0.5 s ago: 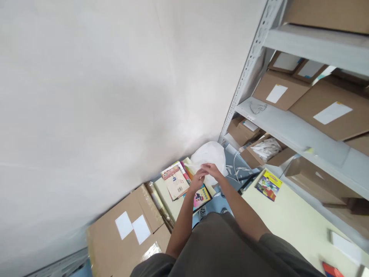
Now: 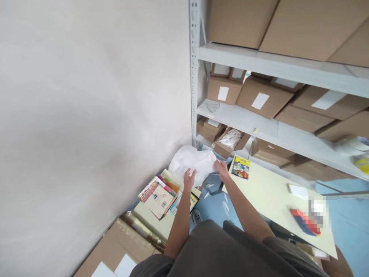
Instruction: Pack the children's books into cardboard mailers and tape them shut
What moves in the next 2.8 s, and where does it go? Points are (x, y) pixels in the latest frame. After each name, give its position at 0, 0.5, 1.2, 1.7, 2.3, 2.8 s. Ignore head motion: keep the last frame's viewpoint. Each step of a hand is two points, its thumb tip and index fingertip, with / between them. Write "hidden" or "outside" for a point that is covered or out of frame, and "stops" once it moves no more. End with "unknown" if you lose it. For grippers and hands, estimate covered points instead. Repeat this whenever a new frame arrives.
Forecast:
white foam wrapping sheet: (202, 164) (254, 174) (274, 190) (265, 185) (260, 187) (254, 191)
left hand: (195, 169)/(193, 168) (245, 176)/(241, 177) (261, 182)/(257, 180) unknown
right hand: (215, 159)/(213, 163) (274, 174)/(268, 178) (294, 205)/(294, 200) (299, 211)/(295, 202) (282, 208)/(277, 202) (273, 217)/(270, 203)

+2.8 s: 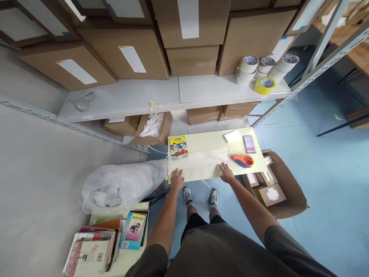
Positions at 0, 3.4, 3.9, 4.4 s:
small yellow children's book: (178, 146) (193, 160) (198, 165) (192, 165)
left hand: (184, 178)/(182, 169) (195, 173)/(197, 168) (203, 181)/(207, 174) (186, 170)/(185, 168)

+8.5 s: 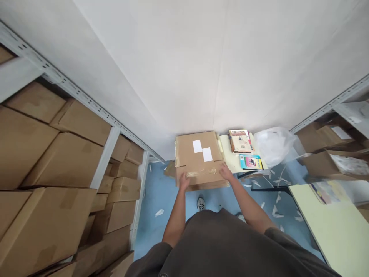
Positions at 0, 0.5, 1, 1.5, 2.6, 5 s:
cardboard mailer box with white labels: (199, 158) (188, 160) (197, 161) (227, 155) outside outside
right hand: (219, 171)/(218, 164) (211, 176)/(210, 169) (224, 176)/(222, 172) (250, 178)/(249, 172) outside outside

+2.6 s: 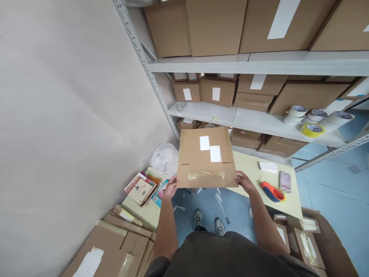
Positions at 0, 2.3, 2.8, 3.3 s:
cardboard mailer box with white labels: (206, 158) (244, 152) (245, 154) (249, 159)
left hand: (179, 181)/(179, 174) (214, 124)/(214, 126) (225, 139)/(221, 135) (229, 144)/(223, 137)
right hand: (235, 178)/(236, 173) (259, 170)/(261, 168) (256, 169)/(261, 164) unknown

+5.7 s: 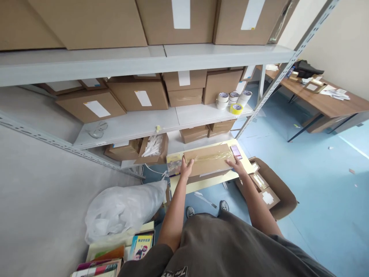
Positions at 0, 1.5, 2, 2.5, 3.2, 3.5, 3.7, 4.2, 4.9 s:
cardboard mailer box with white labels: (209, 162) (220, 160) (223, 166) (222, 167) (222, 167) (220, 169) (223, 169) (228, 169) (228, 169)
orange and blue tape dispenser: hidden (253, 149) (248, 151) (245, 149) (247, 151) (232, 160) (233, 163) (237, 163) (239, 163)
left hand: (193, 159)/(186, 153) (205, 156)/(196, 152) (208, 165)/(200, 160) unknown
right hand: (227, 159)/(228, 154) (253, 154)/(252, 155) (247, 155)/(245, 156) (241, 155)/(241, 155) (247, 156)/(245, 155) (233, 161)/(232, 161) (233, 165)/(232, 163) (239, 164)/(234, 164) (239, 165)/(235, 165)

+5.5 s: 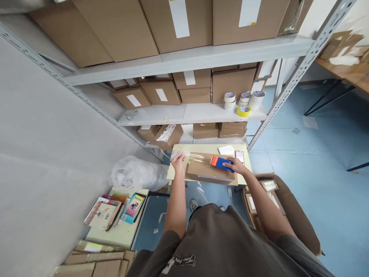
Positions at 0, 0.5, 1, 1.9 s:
orange and blue tape dispenser: (221, 163) (217, 163) (218, 162) (253, 167)
left hand: (184, 151)/(183, 152) (185, 157)/(185, 160) (188, 160)/(187, 161) (194, 156)/(191, 158)
right hand: (222, 163)/(226, 165) (216, 162)/(223, 164) (215, 160)/(221, 163) (250, 164)/(257, 167)

